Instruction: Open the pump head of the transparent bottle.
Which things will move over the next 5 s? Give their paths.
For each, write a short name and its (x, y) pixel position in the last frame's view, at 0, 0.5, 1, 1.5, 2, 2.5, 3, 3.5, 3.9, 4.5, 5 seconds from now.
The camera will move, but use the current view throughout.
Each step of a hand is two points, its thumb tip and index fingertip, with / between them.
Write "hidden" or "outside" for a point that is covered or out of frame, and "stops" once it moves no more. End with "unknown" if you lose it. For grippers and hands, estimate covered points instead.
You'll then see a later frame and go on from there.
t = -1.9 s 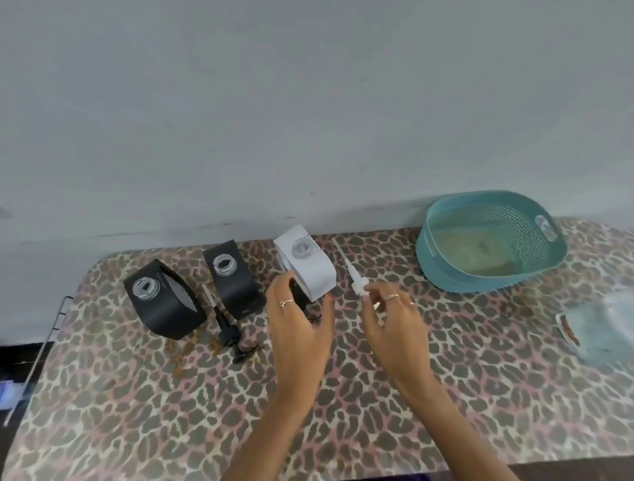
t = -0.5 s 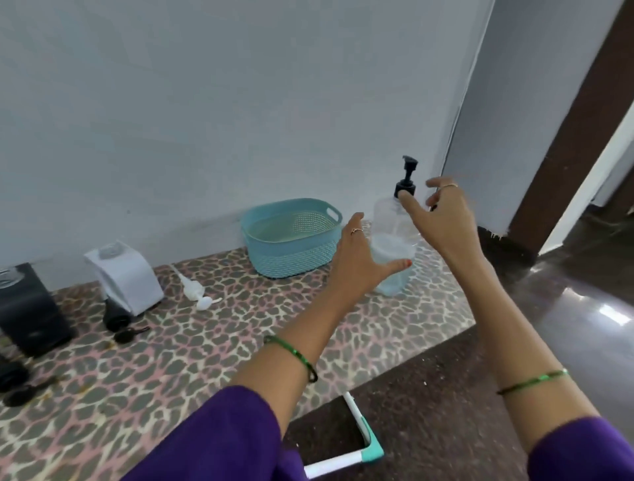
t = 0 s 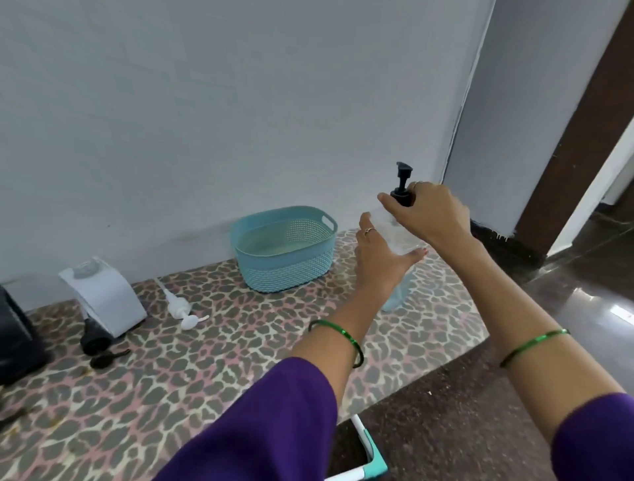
transparent bottle: (396, 243) (313, 287) (197, 351) (210, 346) (208, 347) (212, 348) (206, 350) stops
black pump head with long tube: (402, 192) (308, 204) (159, 272) (146, 279) (155, 276) (158, 278) (155, 280) (148, 279) (135, 287) (142, 281) (141, 282)
left hand: (427, 248)/(366, 211) (340, 281)/(296, 233) (214, 363)/(190, 295) (217, 359)/(188, 295) (215, 362)/(188, 293) (219, 365)/(191, 308) (217, 367)/(180, 294) (215, 367)/(186, 298) (214, 368)/(181, 295) stops
right hand: (383, 192)/(408, 208) (286, 209)/(325, 227) (130, 300)/(175, 271) (130, 306)/(205, 281) (140, 297)/(180, 281) (126, 299)/(209, 278) (133, 302)/(175, 273) (125, 302)/(189, 278) (153, 296)/(148, 270) (152, 294)/(184, 277) (119, 304)/(166, 275)

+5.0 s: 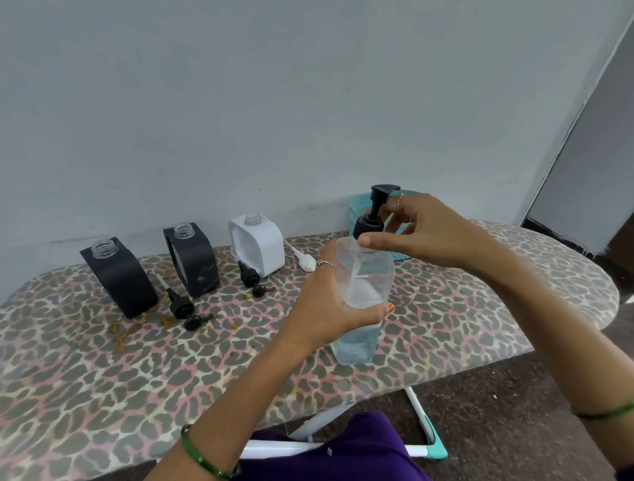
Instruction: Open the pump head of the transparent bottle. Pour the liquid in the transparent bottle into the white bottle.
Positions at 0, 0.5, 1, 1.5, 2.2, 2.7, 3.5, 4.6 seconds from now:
black pump head with long tube: (369, 224) (415, 135) (427, 102) (553, 40) (427, 260) (415, 298) (405, 286) (405, 286)
left hand: (393, 304)/(357, 248) (394, 307)/(356, 245) (394, 308)/(359, 244) (392, 309)/(358, 243) (390, 309)/(358, 245) (388, 310)/(360, 248) (393, 304)/(358, 241) (281, 236)/(241, 216)
right hand: (360, 236)/(362, 226) (403, 141)/(394, 144) (417, 104)/(407, 118) (546, 33)/(522, 47) (424, 271)/(414, 250) (423, 305)/(405, 291) (341, 344)/(375, 280) (326, 317)/(367, 278)

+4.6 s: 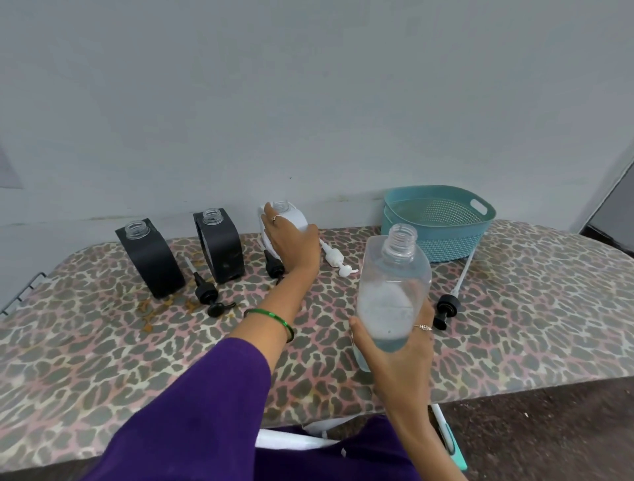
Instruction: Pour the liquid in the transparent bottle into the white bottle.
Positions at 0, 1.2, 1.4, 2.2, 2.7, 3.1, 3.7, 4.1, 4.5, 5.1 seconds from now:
transparent bottle: (391, 296) (363, 284) (360, 280) (363, 274) (360, 269) (361, 268) (361, 266) (359, 266) (362, 263) (363, 261)
white bottle: (285, 226) (282, 305) (280, 304) (282, 309) stops
left hand: (309, 228)/(269, 204) (299, 326)/(270, 276) (298, 324)/(267, 273) (301, 329)/(268, 279) stops
right hand: (351, 322)/(399, 283) (353, 320)/(382, 252) (355, 313)/(378, 246) (365, 296)/(368, 236) (363, 292)/(366, 230) (362, 288)/(364, 228) (361, 286)/(364, 227) (356, 284)/(361, 226) (365, 278)/(363, 222) (365, 280)/(363, 220)

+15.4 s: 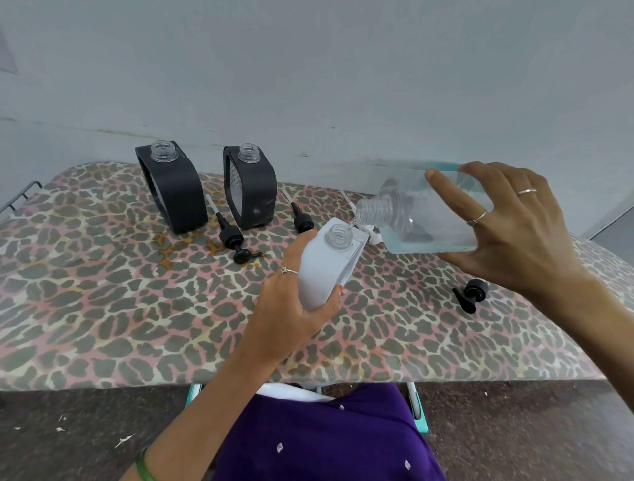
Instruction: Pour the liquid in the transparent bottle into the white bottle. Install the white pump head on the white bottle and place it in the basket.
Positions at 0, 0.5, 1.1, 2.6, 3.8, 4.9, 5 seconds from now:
transparent bottle: (426, 211) (423, 212) (420, 213) (462, 252) stops
white pump head: (353, 208) (353, 208) (353, 208) (353, 208) (360, 219) (473, 137) (482, 149)
left hand: (343, 288)/(315, 229) (343, 287)/(315, 229) (341, 287)/(318, 227) (332, 270)/(310, 230) (338, 274)/(312, 236) (339, 278)/(306, 243) (340, 277)/(306, 245)
right hand: (423, 230)/(435, 165) (420, 229)/(429, 168) (419, 234)/(429, 167) (426, 258)/(471, 233) (369, 250)/(366, 221) (504, 141)/(509, 124) (521, 151)/(519, 150)

